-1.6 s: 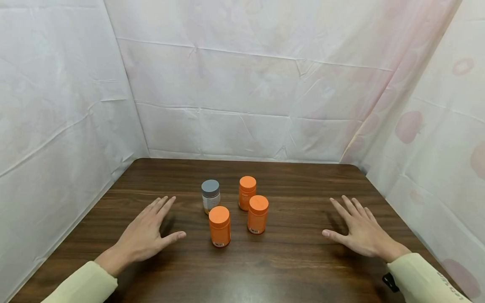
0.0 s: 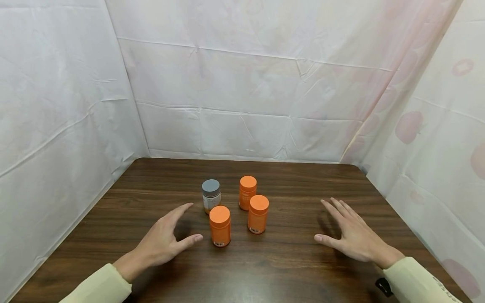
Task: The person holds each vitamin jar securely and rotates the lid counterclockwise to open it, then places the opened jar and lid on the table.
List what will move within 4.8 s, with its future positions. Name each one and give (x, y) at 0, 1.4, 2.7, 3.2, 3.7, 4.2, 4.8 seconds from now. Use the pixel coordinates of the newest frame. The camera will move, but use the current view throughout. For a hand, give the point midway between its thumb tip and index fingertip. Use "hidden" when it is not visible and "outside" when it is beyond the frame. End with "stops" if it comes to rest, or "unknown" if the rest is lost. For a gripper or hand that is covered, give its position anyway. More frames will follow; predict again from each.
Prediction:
orange jar lid: (220, 215) (220, 215) (220, 215) (220, 215) (220, 215) (223, 216) (229, 218)
left hand: (194, 221) (209, 223) (222, 222) (225, 225) (225, 227) (228, 228) (234, 233)

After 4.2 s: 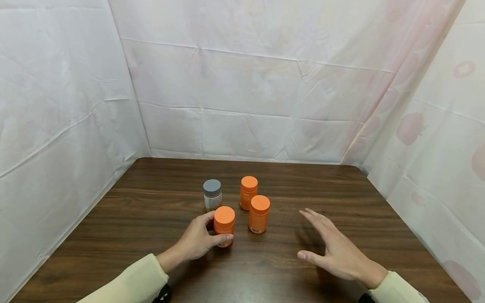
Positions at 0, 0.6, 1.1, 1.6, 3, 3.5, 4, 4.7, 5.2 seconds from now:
orange vitamin jar: (224, 232) (228, 235) (231, 237) (235, 239) (247, 248) (251, 250) (253, 252) stops
orange jar lid: (224, 215) (230, 218) (235, 222) (242, 226) (258, 240) (263, 244) (265, 246) (268, 247) (268, 248)
left hand: (229, 228) (235, 232) (238, 235) (243, 240) (256, 252) (260, 256) (261, 261) stops
right hand: (300, 233) (297, 236) (294, 238) (290, 240) (280, 247) (274, 247) (269, 248) (264, 248) (263, 250)

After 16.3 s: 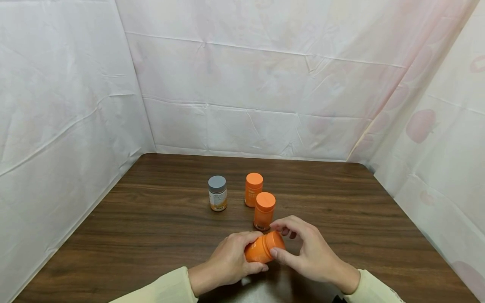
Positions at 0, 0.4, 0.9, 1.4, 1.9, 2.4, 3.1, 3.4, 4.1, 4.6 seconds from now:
orange jar lid: (275, 243) (275, 243) (275, 243) (276, 244) (277, 244) (276, 243) (275, 243) (276, 243) (280, 242) (285, 241)
right hand: (269, 242) (270, 242) (270, 244) (272, 246) (275, 249) (270, 240) (271, 244) (270, 245) (276, 248) (282, 247)

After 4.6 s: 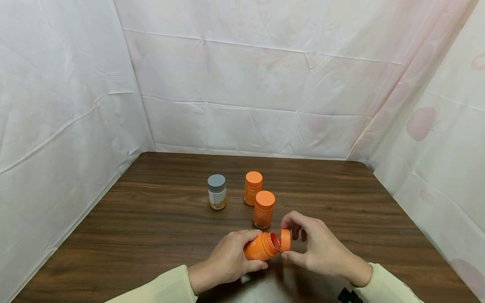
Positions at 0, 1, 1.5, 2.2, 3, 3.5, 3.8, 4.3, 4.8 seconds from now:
orange vitamin jar: (261, 247) (259, 246) (258, 242) (251, 236) (237, 225) (228, 222) (222, 218) (215, 215) (208, 212)
orange jar lid: (285, 240) (289, 239) (291, 238) (294, 232) (303, 221) (307, 215) (307, 212) (313, 209) (314, 208)
left hand: (268, 256) (267, 252) (265, 248) (258, 242) (243, 231) (234, 226) (228, 222) (219, 217) (213, 214)
right hand: (281, 246) (286, 243) (289, 242) (295, 236) (304, 225) (308, 218) (309, 216) (314, 211) (316, 210)

